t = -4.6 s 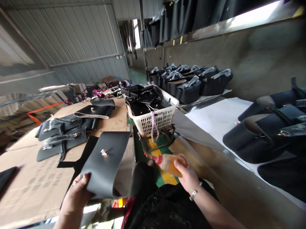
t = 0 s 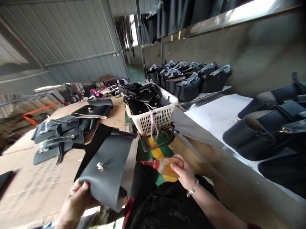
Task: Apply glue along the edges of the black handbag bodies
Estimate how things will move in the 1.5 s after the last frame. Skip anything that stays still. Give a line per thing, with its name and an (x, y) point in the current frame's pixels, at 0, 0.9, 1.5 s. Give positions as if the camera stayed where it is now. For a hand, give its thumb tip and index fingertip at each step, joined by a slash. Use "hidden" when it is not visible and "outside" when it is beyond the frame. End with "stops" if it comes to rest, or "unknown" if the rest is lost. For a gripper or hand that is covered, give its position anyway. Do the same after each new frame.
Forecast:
glue bottle with red nozzle: (165, 166) (156, 179) (156, 181)
right hand: (171, 164)/(173, 162) (160, 173)/(165, 173) (160, 177)/(164, 176)

